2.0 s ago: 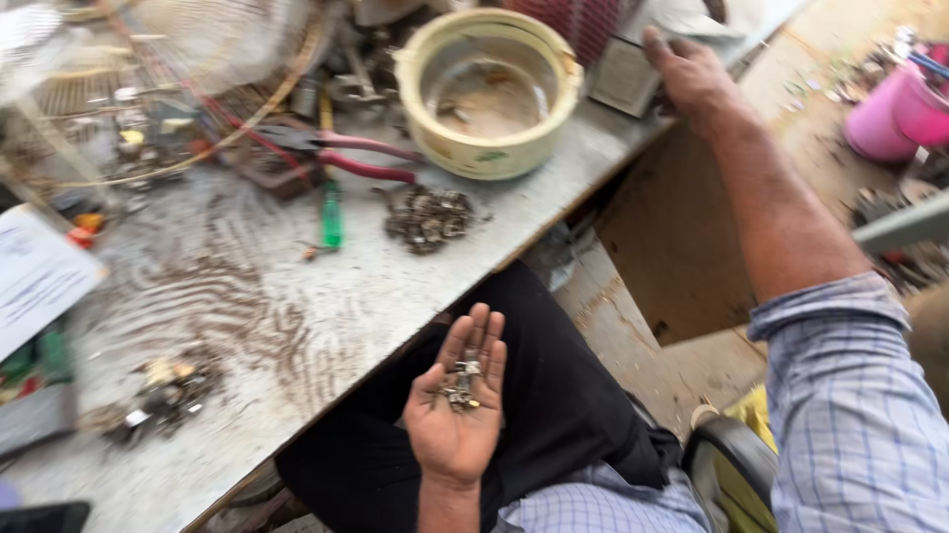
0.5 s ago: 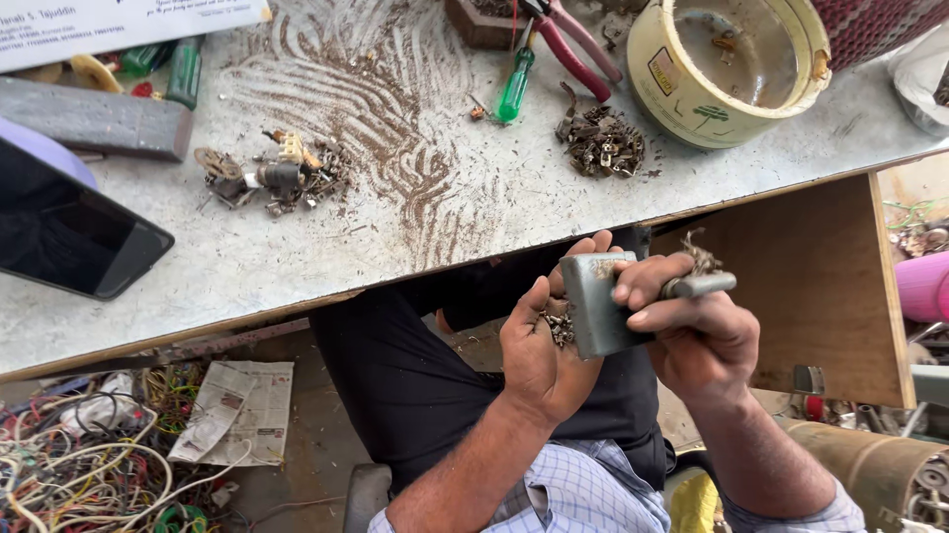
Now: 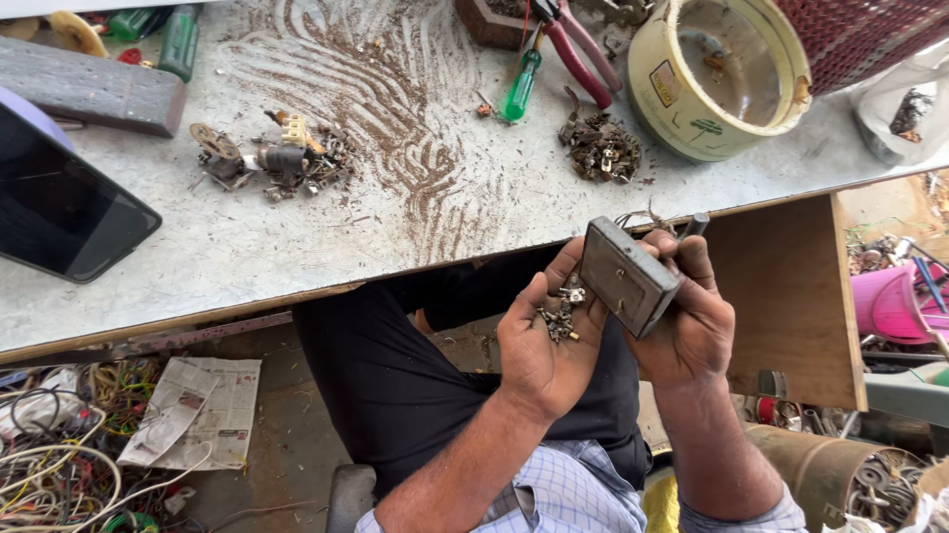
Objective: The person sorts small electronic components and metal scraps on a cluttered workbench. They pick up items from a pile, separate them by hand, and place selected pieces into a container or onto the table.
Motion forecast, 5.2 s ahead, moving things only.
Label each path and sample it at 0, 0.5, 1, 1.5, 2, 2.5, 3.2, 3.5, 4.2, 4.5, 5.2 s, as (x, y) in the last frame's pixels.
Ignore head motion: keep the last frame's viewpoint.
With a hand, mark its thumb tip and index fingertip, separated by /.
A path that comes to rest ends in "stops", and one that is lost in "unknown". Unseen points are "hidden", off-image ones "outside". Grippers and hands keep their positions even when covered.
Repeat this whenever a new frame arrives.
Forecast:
grey square magnet with handle: (630, 275) (643, 277) (656, 297) (597, 325) (570, 322) (592, 329) (580, 317) (580, 310) (819, 224) (823, 164) (789, 139)
handful of small metal parts: (562, 312) (562, 313) (551, 308) (545, 316) (544, 319) (544, 323) hidden hidden hidden (544, 324) (618, 337)
left hand: (540, 274)/(582, 246) (546, 276)/(580, 243) (523, 266)/(567, 237) (500, 266)/(567, 226) (515, 275)/(571, 231) (519, 272)/(577, 232) (521, 273)/(578, 232) (520, 272)/(576, 230) (545, 274)/(573, 265) (546, 296)/(566, 271) (613, 299)/(640, 299)
right hand: (677, 273)/(695, 244) (691, 269)/(707, 244) (719, 290)/(733, 292) (656, 336)/(639, 352) (601, 355)/(585, 354) (631, 372)/(601, 361) (612, 357)/(596, 351) (618, 352)/(593, 345) (881, 216)/(908, 190) (879, 143)/(887, 116) (863, 123)/(835, 116)

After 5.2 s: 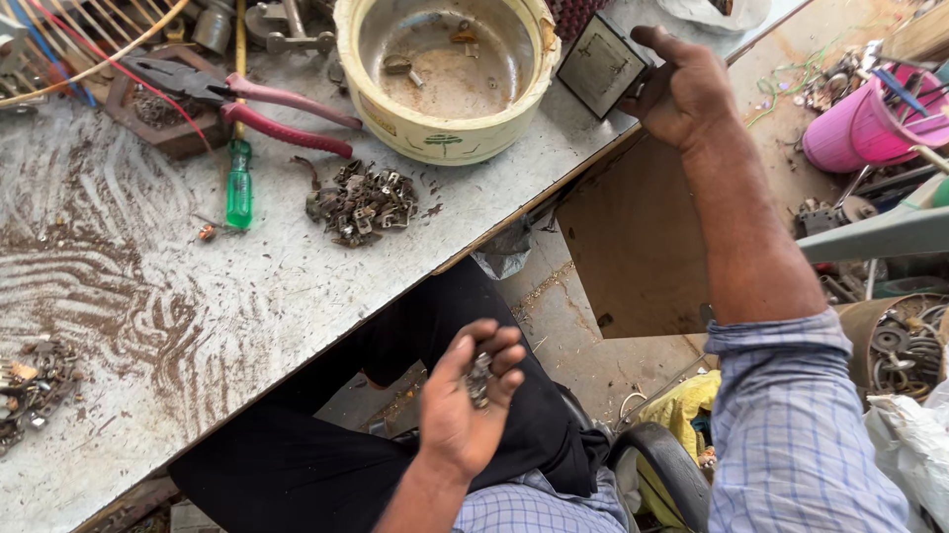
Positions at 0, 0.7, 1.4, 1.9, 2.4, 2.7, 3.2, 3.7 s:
handful of small metal parts: (479, 379) (592, 286) (565, 295) (550, 300) hidden hidden hidden hidden
left hand: (463, 339)/(488, 329) (585, 272)/(603, 245) (640, 294)/(644, 293) (514, 293)/(550, 326) (321, 382)/(369, 385) (307, 400)/(355, 402) (314, 409)/(357, 411) (330, 406)/(370, 407)
right hand: (656, 25)/(630, 26) (601, 268)/(575, 262) (593, 282)/(566, 272) (551, 268)/(520, 266) (535, 236)/(536, 233) (502, 249)/(514, 254) (507, 236)/(511, 241) (492, 213)/(502, 189)

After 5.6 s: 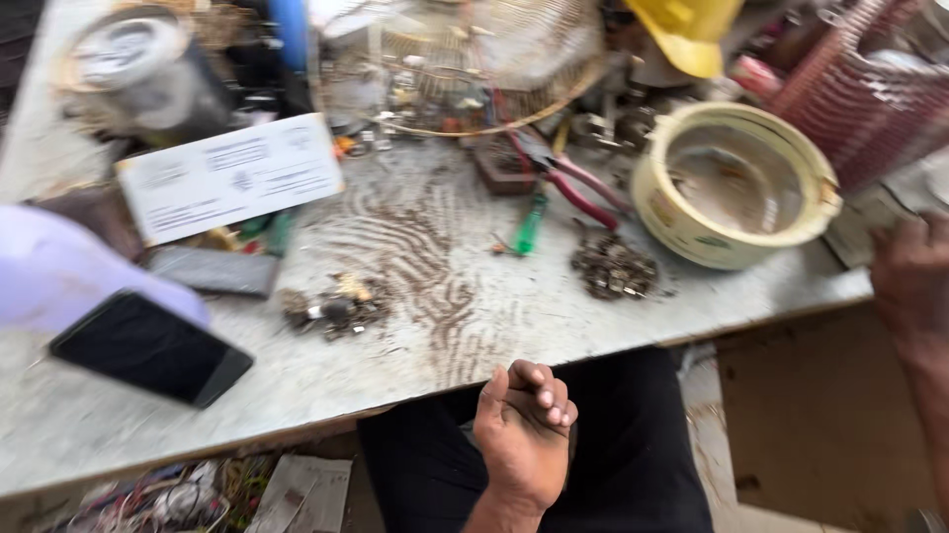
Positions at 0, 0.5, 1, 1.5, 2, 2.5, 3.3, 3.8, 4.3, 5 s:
left hand: (494, 365)/(532, 381) (419, 398)/(460, 385) (429, 406)/(468, 387) (422, 418)/(467, 405) (426, 409)/(471, 402) (440, 407)/(483, 394) (429, 416)/(476, 410) (428, 407)/(442, 419) (447, 413)/(466, 417) (464, 388)/(482, 388)

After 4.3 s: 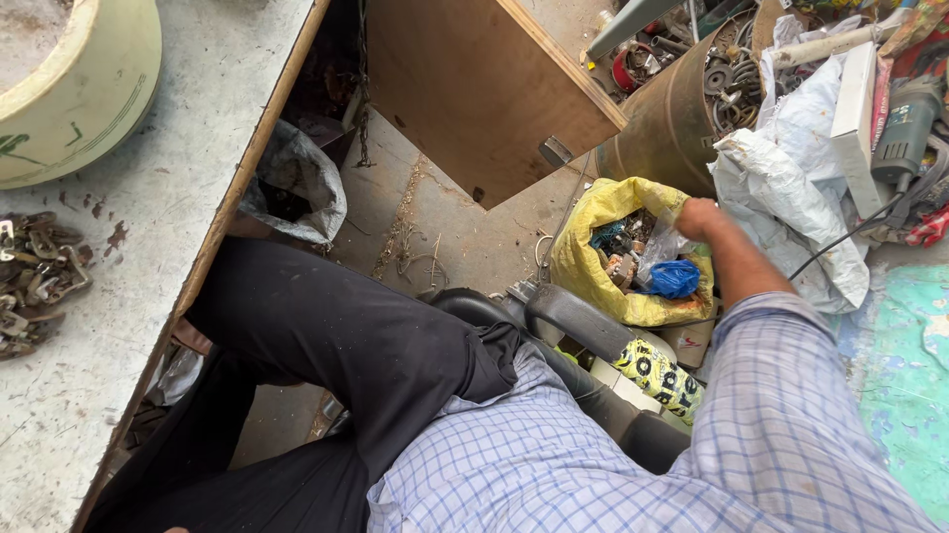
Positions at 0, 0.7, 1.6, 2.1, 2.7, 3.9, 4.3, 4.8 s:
left hand: outside outside outside outside/(38, 517) outside/(52, 507) outside/(38, 525) outside/(41, 523) outside/(32, 528)
right hand: (666, 219)/(674, 218) (386, 442)/(350, 423) outside outside outside outside outside outside

